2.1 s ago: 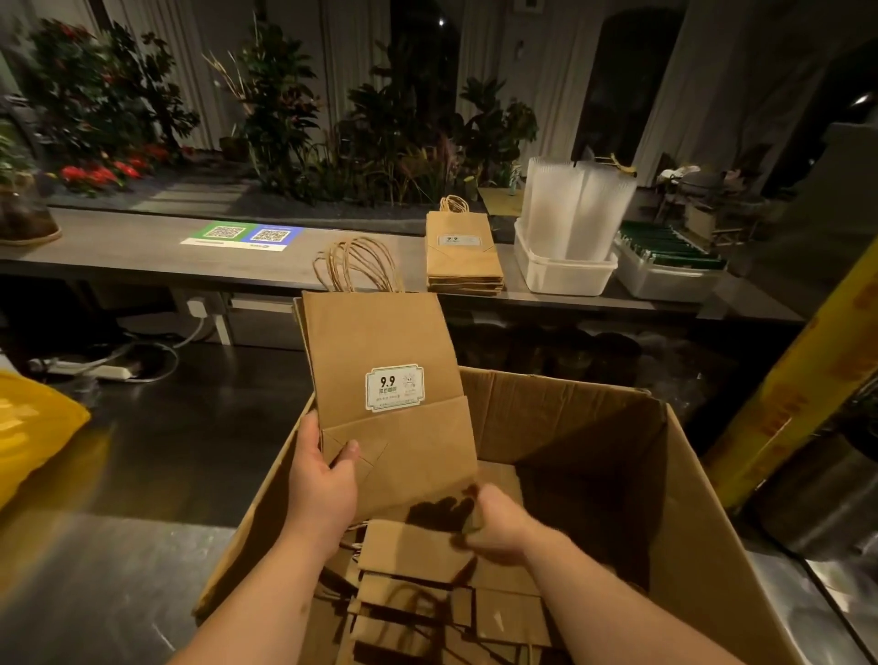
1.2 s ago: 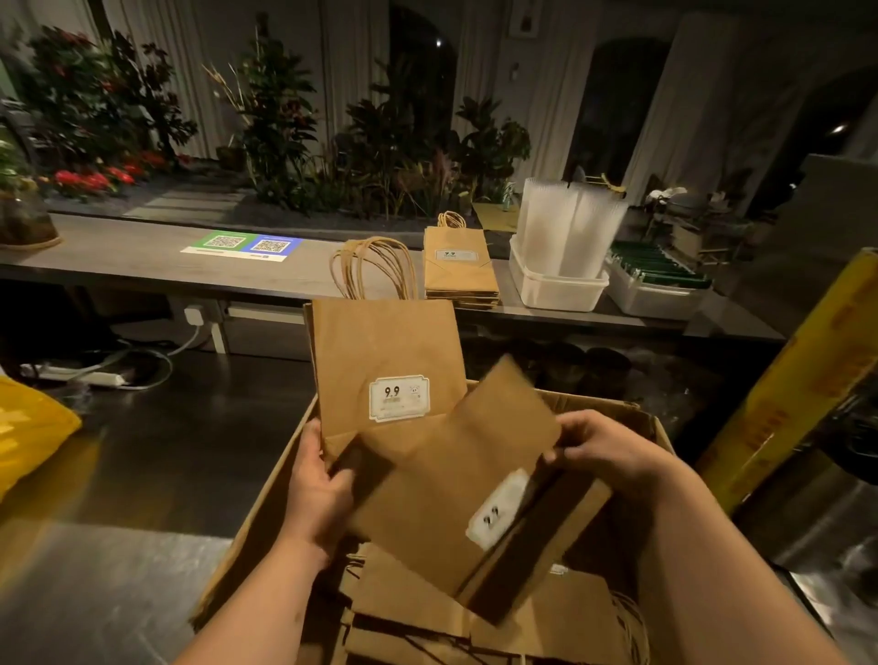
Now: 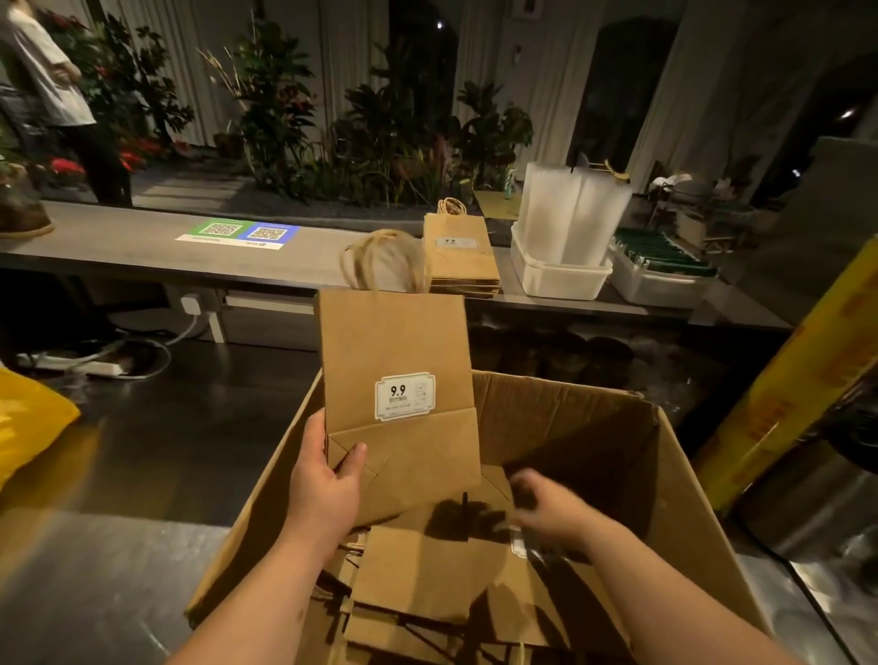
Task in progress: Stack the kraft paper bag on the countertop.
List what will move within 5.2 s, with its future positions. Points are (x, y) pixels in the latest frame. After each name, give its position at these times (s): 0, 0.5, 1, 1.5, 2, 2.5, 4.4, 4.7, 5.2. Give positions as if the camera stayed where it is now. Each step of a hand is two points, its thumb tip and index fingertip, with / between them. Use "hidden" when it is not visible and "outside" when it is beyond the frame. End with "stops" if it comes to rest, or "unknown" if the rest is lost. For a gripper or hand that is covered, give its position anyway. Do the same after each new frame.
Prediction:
stack of kraft paper bags: (401, 404) (401, 397) (395, 393) (372, 394) (433, 439) (338, 297) (344, 249) stops
kraft paper bag: (528, 596) (528, 596) (539, 549) (476, 433) (433, 441) hidden hidden hidden hidden
left hand: (364, 439)/(348, 403) (367, 440)/(349, 401) (363, 436)/(343, 397) (364, 457)/(358, 414) (354, 429)/(384, 422) (258, 344)/(225, 299) (287, 256)/(278, 255) (297, 256)/(276, 249) (361, 274)/(361, 269)
right hand: (506, 513)/(508, 472) (507, 568)/(450, 539) (535, 519)/(514, 512) (528, 396)/(515, 381) (489, 425)/(488, 418) (408, 308)/(420, 289) (382, 270)/(387, 271) (384, 268)/(400, 265) (416, 306)/(420, 305)

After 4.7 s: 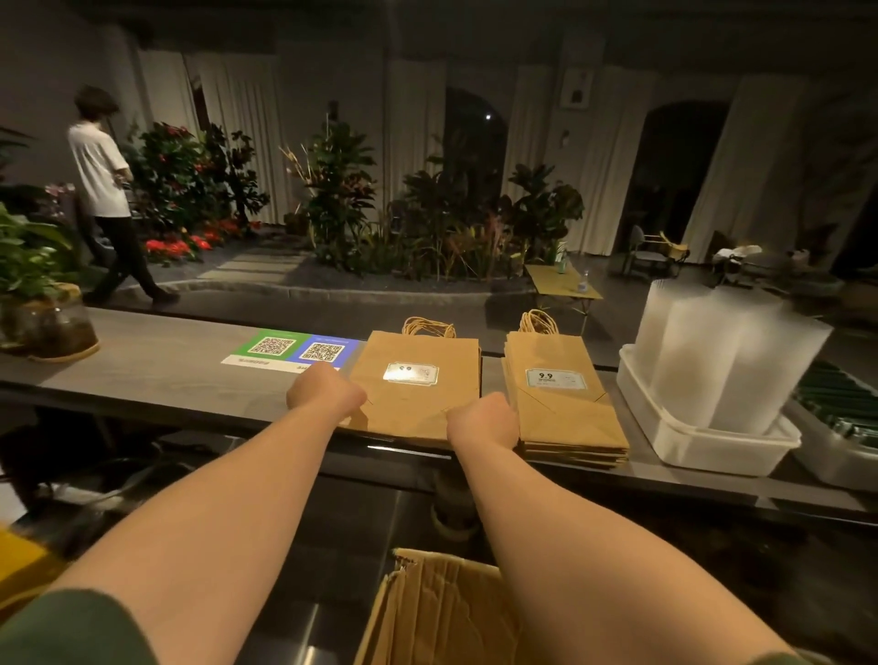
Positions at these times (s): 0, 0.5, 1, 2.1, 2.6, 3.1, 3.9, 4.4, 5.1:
left hand: (355, 395)/(332, 384) (451, 473)/(450, 462) outside outside outside outside outside outside outside
right hand: (463, 414)/(482, 406) (535, 531)/(540, 528) outside outside outside outside outside outside outside

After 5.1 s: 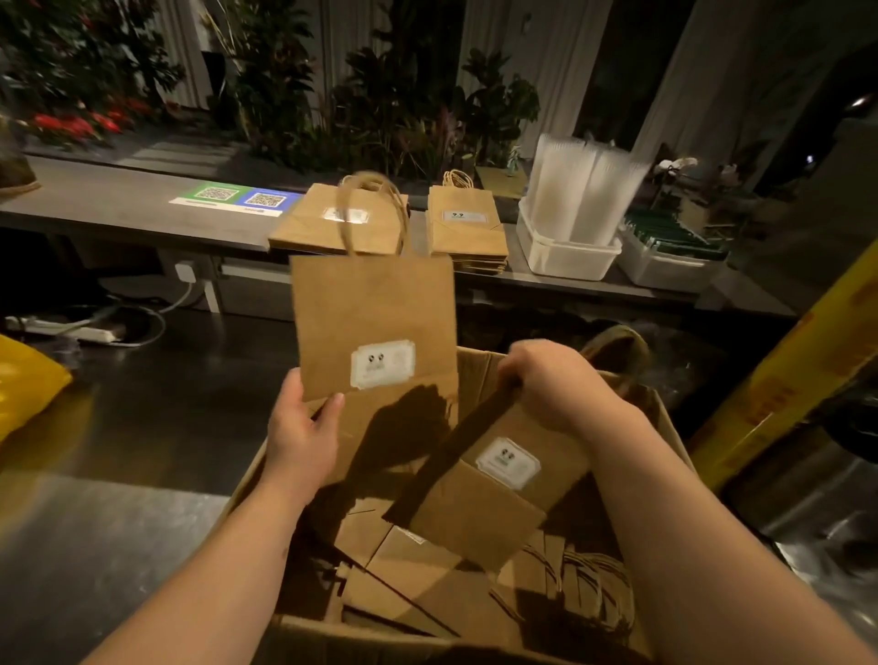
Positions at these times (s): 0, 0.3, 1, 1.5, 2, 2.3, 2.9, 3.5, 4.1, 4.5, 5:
stack of kraft paper bags: (380, 365) (397, 383) (378, 389) (366, 379) (341, 354) (379, 380) (411, 424) (369, 391) (352, 388) (419, 426) (416, 436)
kraft paper bag: (501, 469) (452, 465) hidden hidden hidden hidden hidden hidden hidden hidden hidden
kraft paper bag: hidden hidden (428, 551) (423, 537) (531, 491) (468, 452) (420, 430) hidden hidden hidden hidden
kraft paper bag: hidden hidden hidden hidden hidden hidden hidden (434, 557) (537, 498) (421, 426) (416, 436)
left hand: (342, 391)/(331, 361) (370, 408)/(386, 392) (340, 405)/(330, 379) (331, 404)/(302, 376) (312, 387)/(274, 354) (364, 409)/(369, 378) (367, 422)/(361, 389) (328, 399)/(326, 374) (309, 393)/(299, 375) (379, 415)/(377, 390) (334, 403)/(367, 397)
right hand: (512, 384)/(492, 380) (428, 373)/(415, 366) (477, 482)/(492, 448) (484, 494)/(490, 477) (520, 393)/(504, 391) (431, 366)/(422, 366) (425, 317)/(425, 288) (480, 543)/(484, 479) (564, 458)/(550, 446) (413, 420)/(404, 395) (449, 453)/(467, 438)

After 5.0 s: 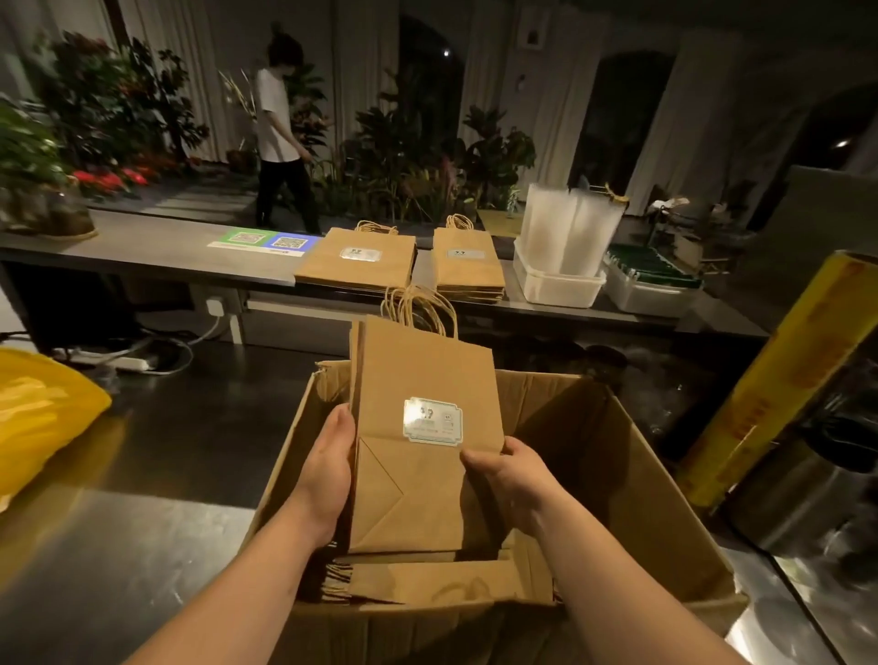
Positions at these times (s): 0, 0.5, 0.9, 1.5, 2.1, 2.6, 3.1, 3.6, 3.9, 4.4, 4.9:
stack of kraft paper bags: (425, 439) (301, 341) (336, 330) (348, 362) (365, 355) (368, 364) (406, 384) (379, 364) (381, 365) (360, 352) (369, 358)
kraft paper bag: hidden (409, 536) (409, 536) (409, 536) (415, 511) (472, 393) (400, 374) hidden hidden hidden hidden
kraft paper bag: hidden hidden hidden hidden hidden (453, 516) (453, 516) (453, 516) (451, 505) (486, 407) (395, 379)
left hand: (356, 406)/(383, 403) (233, 363)/(210, 337) (276, 383)/(248, 342) (319, 405)/(301, 374) (335, 397)/(319, 367) (342, 413)/(337, 372) (353, 387)/(351, 368) (341, 406)/(329, 373) (343, 407)/(328, 372) (331, 398)/(309, 369) (352, 411)/(346, 375)
right hand: (454, 455)/(470, 445) (344, 377)/(368, 347) (395, 358)/(402, 340) (442, 590)/(436, 511) (444, 576)/(441, 566) (531, 384)/(516, 376) (462, 369)/(478, 346) (496, 534)/(517, 489) (516, 545)/(542, 502) (566, 383)/(540, 373) (408, 381)/(416, 351)

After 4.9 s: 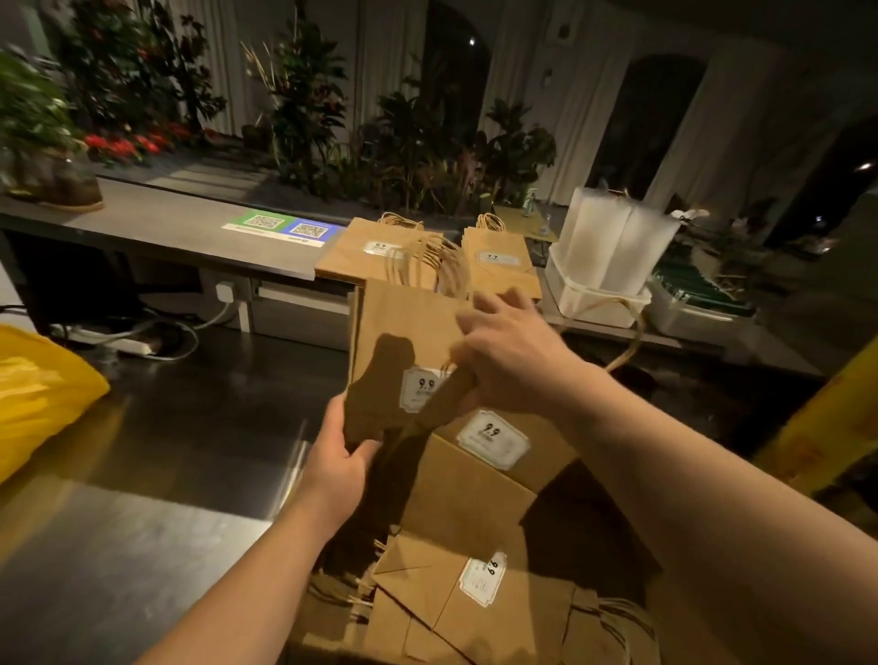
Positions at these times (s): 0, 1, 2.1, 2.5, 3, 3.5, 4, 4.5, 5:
stack of kraft paper bags: (398, 373) (394, 392) (382, 387) (376, 389) (452, 451) (436, 419) (322, 355) (318, 357) (344, 354)
kraft paper bag: (480, 590) (480, 590) (612, 489) (470, 445) (458, 451) hidden hidden hidden hidden
left hand: (376, 432)/(371, 391) (358, 412)/(345, 380) (344, 407)/(329, 380) (372, 422)/(366, 396) (413, 457)/(388, 411) (388, 440)/(370, 375) (269, 420)/(218, 350) (269, 424)/(214, 355) (273, 428)/(243, 373)
right hand: (445, 408)/(454, 372) (522, 566)/(550, 520) (588, 413)/(573, 411) (425, 345)/(415, 343) (441, 352)/(446, 299) (489, 418)/(487, 411) (386, 370)/(392, 350) (389, 384)/(391, 363) (379, 428)/(400, 390)

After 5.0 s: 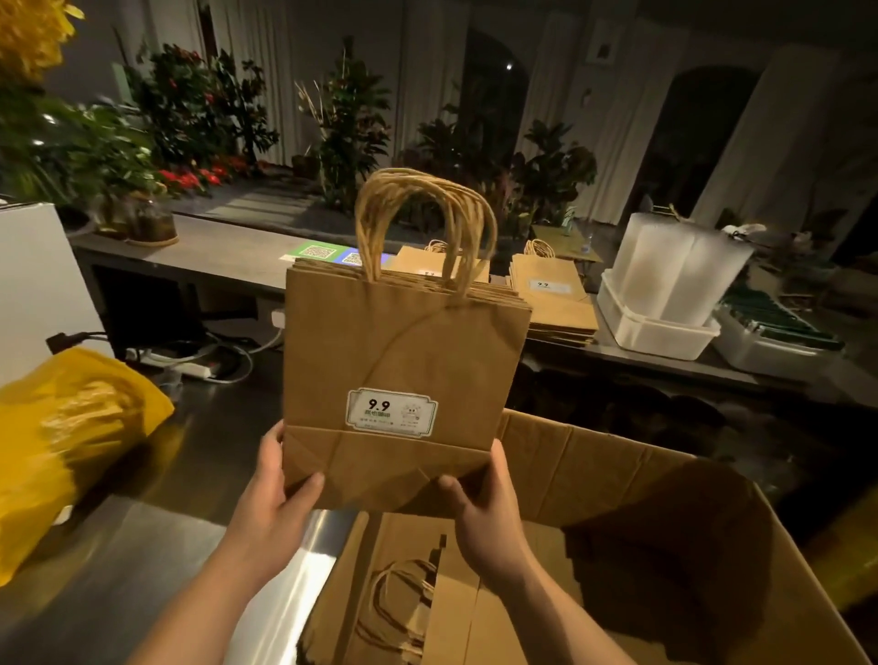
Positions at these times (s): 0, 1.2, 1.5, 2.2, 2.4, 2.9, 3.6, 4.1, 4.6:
stack of kraft paper bags: (401, 391) (438, 267) (434, 271) stops
narrow kraft paper bag: (487, 617) (487, 617) (487, 617) (487, 617) (487, 617) (487, 617) (505, 466) (497, 455) (481, 428)
kraft paper bag: hidden hidden hidden hidden hidden hidden (540, 647) (540, 647) (594, 642)
left hand: (331, 465)/(304, 409) (399, 276)/(383, 269) (394, 282)/(376, 274) (500, 398)/(505, 393) (531, 505)/(536, 501) (516, 550)/(525, 520) (464, 466)/(453, 437) (456, 459)/(451, 443) (446, 450)/(444, 451)
right hand: (436, 469)/(456, 429) (473, 287)/(479, 292) (467, 293)/(477, 299) (552, 441)/(555, 443) (564, 577)/(570, 547) (615, 602)/(606, 581) (598, 522)/(602, 507) (543, 617)/(545, 546) (614, 586)/(606, 554)

